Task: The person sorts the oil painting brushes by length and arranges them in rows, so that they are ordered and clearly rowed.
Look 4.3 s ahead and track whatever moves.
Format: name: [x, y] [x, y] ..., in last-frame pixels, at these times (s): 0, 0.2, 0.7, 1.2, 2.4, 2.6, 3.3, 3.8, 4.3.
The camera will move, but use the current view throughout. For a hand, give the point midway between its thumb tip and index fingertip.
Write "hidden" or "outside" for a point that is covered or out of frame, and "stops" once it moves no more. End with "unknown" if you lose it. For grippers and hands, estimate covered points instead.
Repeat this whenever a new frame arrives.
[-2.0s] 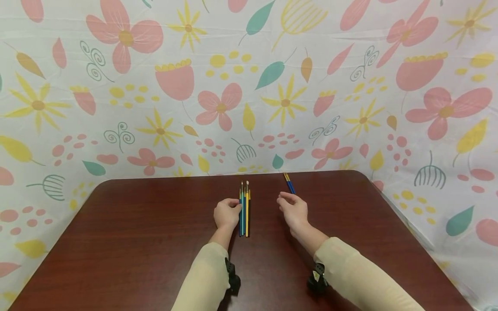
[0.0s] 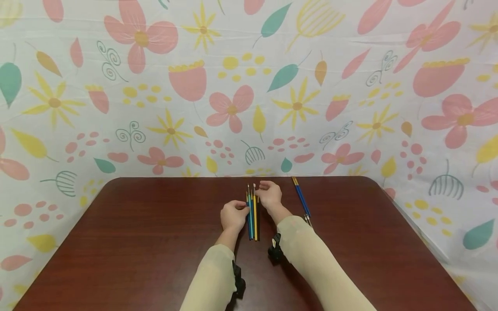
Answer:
short dark-handled paintbrush: [259, 218] [259, 218] [258, 218] [265, 217] [266, 218] [267, 218] [266, 217] [268, 219] [272, 216]
right hand: [266, 186] [266, 187] [265, 188] [267, 188] [268, 189] [269, 188] [271, 185] [275, 185] [282, 182]

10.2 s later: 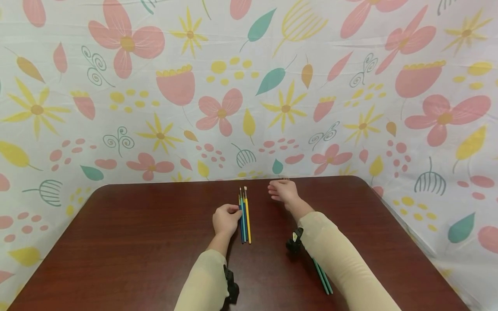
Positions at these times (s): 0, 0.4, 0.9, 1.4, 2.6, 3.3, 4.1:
long yellow paintbrush: [247, 215] [247, 215] [247, 215] [247, 215] [247, 215] [258, 211] [261, 212]
right hand: [279, 182] [273, 182] [263, 183] [256, 183] [253, 187] [257, 191] [259, 184]

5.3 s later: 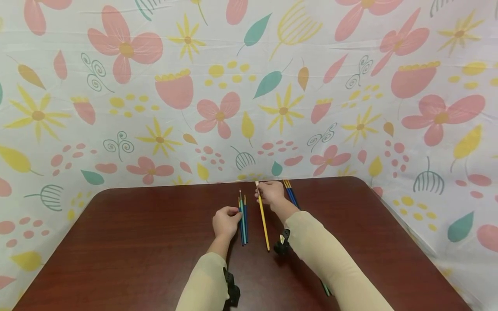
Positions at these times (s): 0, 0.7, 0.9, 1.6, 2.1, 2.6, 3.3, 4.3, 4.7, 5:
long yellow paintbrush: [263, 217] [276, 220] [283, 221] [302, 224] [316, 230] [317, 238] [316, 249] [317, 252] [318, 257] [318, 257]
right hand: [266, 185] [285, 186] [291, 186] [304, 188] [312, 196] [313, 205] [314, 213] [313, 217] [314, 216] [315, 213]

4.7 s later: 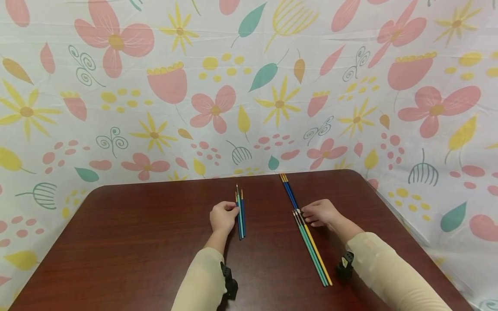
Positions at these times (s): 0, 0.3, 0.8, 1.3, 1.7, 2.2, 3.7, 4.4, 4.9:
right hand: [311, 209] [312, 206] [308, 200] [297, 195] [283, 192] [268, 189] [254, 183] [250, 188] [249, 189]

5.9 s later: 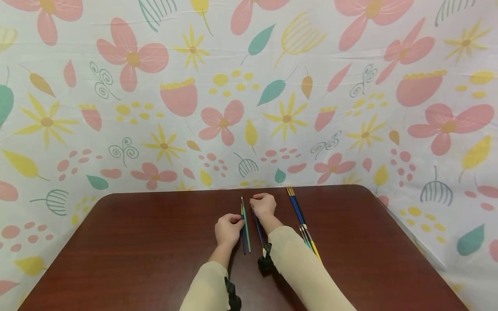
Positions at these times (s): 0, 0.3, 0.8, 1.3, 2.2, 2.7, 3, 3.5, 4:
short blue paintbrush: [258, 229] [255, 228] [257, 228] [261, 226] [274, 226] [281, 225] [286, 223] [295, 218] [296, 209]
right hand: [259, 198] [260, 198] [261, 198] [266, 194] [279, 196] [288, 196] [294, 197] [304, 191] [308, 184]

